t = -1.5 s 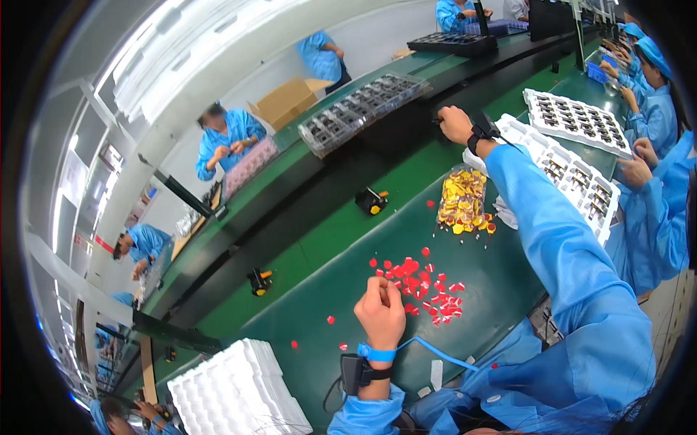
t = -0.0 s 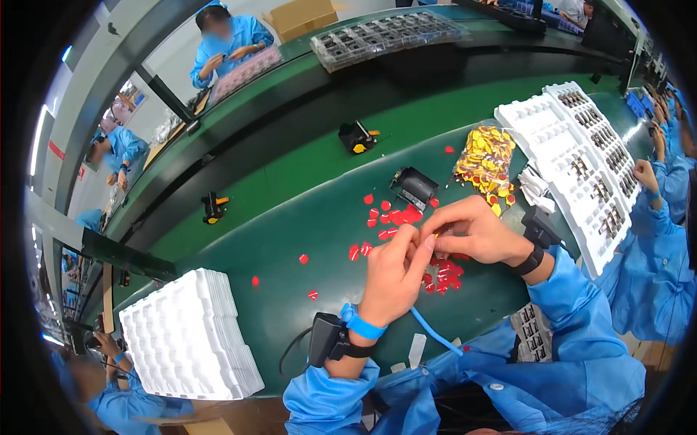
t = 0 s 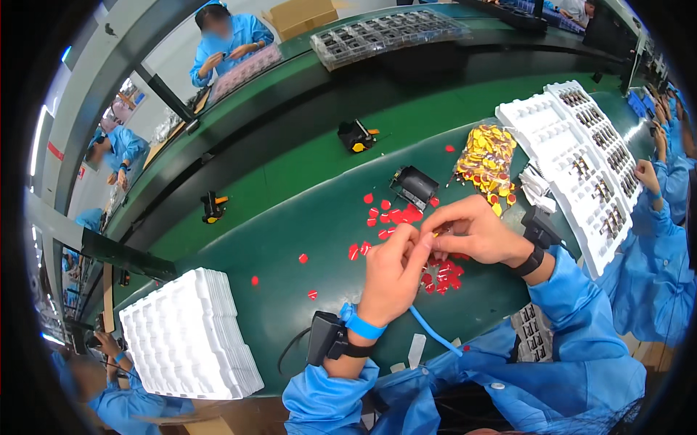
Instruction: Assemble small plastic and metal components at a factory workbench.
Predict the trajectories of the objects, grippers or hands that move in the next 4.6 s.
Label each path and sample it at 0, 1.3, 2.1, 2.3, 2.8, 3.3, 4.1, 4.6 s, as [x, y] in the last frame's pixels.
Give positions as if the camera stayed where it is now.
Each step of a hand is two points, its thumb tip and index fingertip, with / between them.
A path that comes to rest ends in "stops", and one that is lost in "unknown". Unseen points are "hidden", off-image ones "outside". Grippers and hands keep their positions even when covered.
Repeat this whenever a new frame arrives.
black plastic housing: [415, 186] [415, 186] [415, 186] [415, 186] [404, 168] [407, 233] [415, 245] [443, 241]
yellow disc with wire: [435, 234] [437, 202] [447, 166] [447, 165] [450, 159] [427, 207] [421, 261] [428, 263]
left hand: [424, 236]/[418, 247] [355, 223]/[344, 230] [376, 185]/[364, 197] [386, 157]/[356, 177] [396, 189]/[385, 182] [401, 245]/[397, 236] [427, 270]/[419, 259] [422, 262]/[424, 258]
right hand: [432, 243]/[425, 239] [449, 196]/[454, 214] [453, 168]/[456, 184] [454, 166]/[455, 184] [458, 162]/[459, 179] [439, 208]/[439, 217] [435, 259]/[437, 252] [433, 271]/[417, 237]

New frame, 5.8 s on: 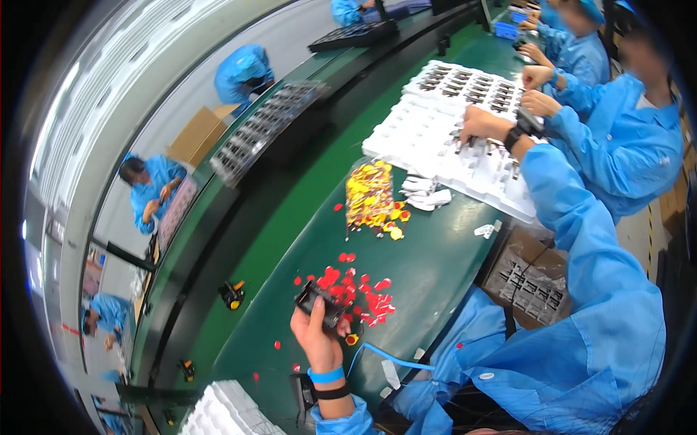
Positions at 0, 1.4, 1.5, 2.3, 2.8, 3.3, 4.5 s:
black plastic housing: [319, 304] [309, 309] [302, 285] [269, 227] stops
yellow wired disc with red backing: [352, 339] hidden hidden [352, 337] [363, 291] [374, 245] [374, 245]
small circuit board with ribbon cable: [462, 140] [337, 280] [323, 253] hidden hidden hidden hidden
left hand: [318, 298]/[322, 297] [338, 295]/[325, 292] [320, 294]/[317, 299] [279, 305]/[283, 313] [273, 310]/[277, 316] [278, 308]/[282, 314] [476, 368]/[472, 369]
right hand: [464, 139]/[470, 135] [342, 291]/[353, 282] [327, 264]/[342, 262] [355, 326]/[353, 315] [358, 336]/[356, 325] [416, 236]/[419, 235] [455, 200]/[453, 197]

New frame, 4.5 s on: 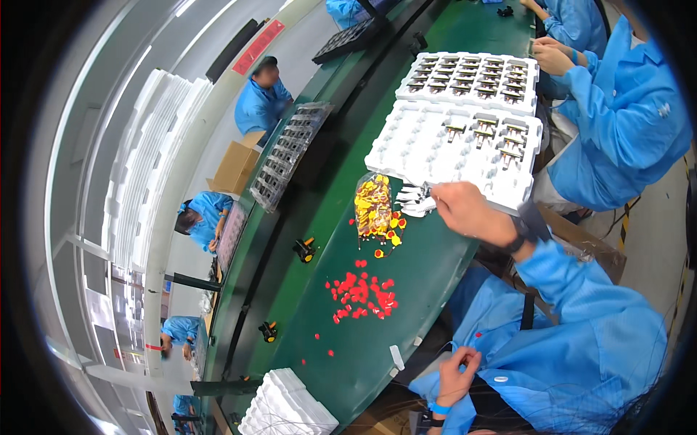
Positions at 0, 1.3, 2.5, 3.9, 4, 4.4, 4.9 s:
left hand: [477, 356]/[474, 356] [400, 224]/[411, 223] [399, 225]/[417, 226] [404, 226]/[421, 229] stops
right hand: [441, 205]/[439, 203] [413, 203]/[415, 199] [401, 233]/[404, 226] [409, 208]/[410, 206] [415, 201]/[417, 200] [416, 205]/[419, 203] [421, 198]/[424, 194]

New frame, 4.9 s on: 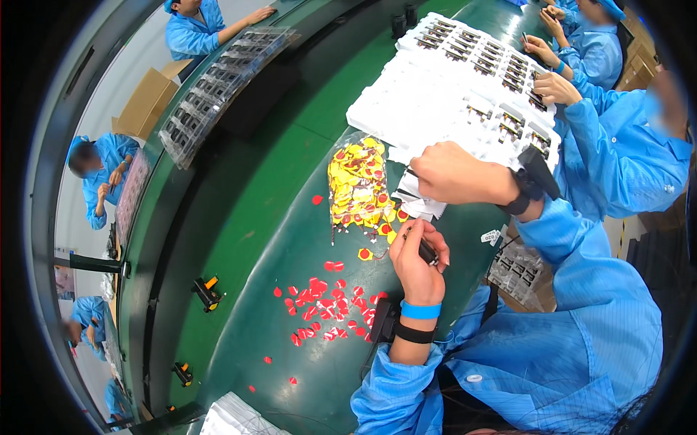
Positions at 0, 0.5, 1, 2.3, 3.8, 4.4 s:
pile of white backing papers: [418, 198] [415, 189] [415, 190] [419, 183] [426, 190] [426, 190]
right hand: [429, 183]/[433, 178] [433, 232]/[445, 232] [417, 184]/[420, 173] [448, 194]/[442, 188] [474, 209]/[481, 209] [436, 199]/[445, 194]

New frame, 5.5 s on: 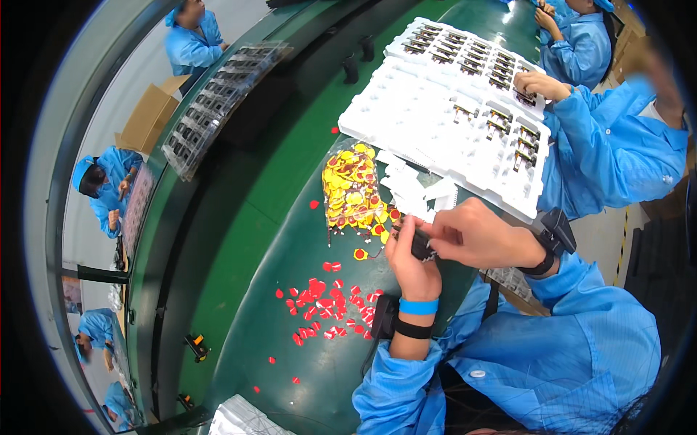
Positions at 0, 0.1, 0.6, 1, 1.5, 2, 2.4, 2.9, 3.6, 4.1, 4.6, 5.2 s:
left hand: [401, 218]/[412, 222] [406, 220]/[415, 223] [411, 221]/[418, 219] [411, 216]/[421, 226] [413, 218]/[421, 226] [415, 218]/[424, 229] [416, 219]/[424, 228] [418, 218]/[426, 227] [419, 219]/[426, 225] [399, 220]/[421, 224] [394, 219]/[412, 224] [381, 221]/[410, 217]
right hand: [440, 233]/[449, 231] [436, 219]/[446, 220] [438, 183]/[440, 181] [432, 175]/[443, 166] [421, 164]/[431, 164] [435, 164]/[450, 159] [436, 149]/[448, 152] [405, 175]/[415, 170] [410, 168]/[415, 167] [402, 162]/[402, 160] [410, 188]/[408, 186] [407, 216]/[406, 216]

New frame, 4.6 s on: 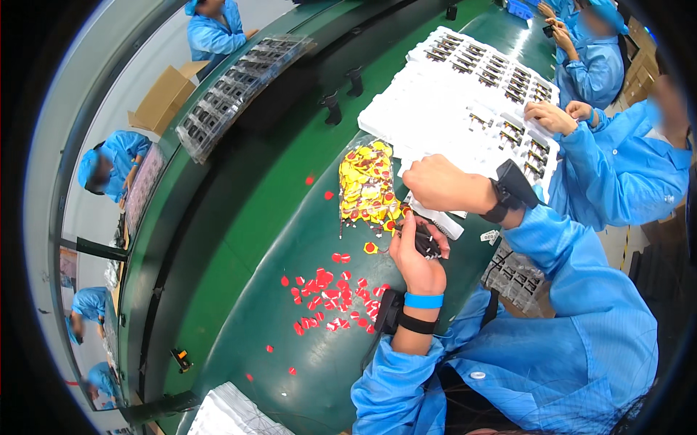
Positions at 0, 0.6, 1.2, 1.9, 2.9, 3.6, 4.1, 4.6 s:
bundle of thin black strips: [425, 241] [423, 236] [414, 240] [422, 238] hidden [508, 200] hidden hidden
left hand: [404, 216]/[422, 223] [393, 216]/[421, 215] [396, 216]/[409, 222] [408, 215]/[419, 222] [504, 288]/[498, 279] [476, 328]/[471, 328] [443, 341]/[440, 342] [465, 335]/[461, 333]
right hand: [421, 188]/[419, 186] [419, 212]/[418, 213] [429, 193]/[435, 188] [441, 205]/[447, 202] [520, 276]/[497, 277] [518, 185]/[512, 191] [456, 255]/[452, 252] [479, 310]/[478, 311]

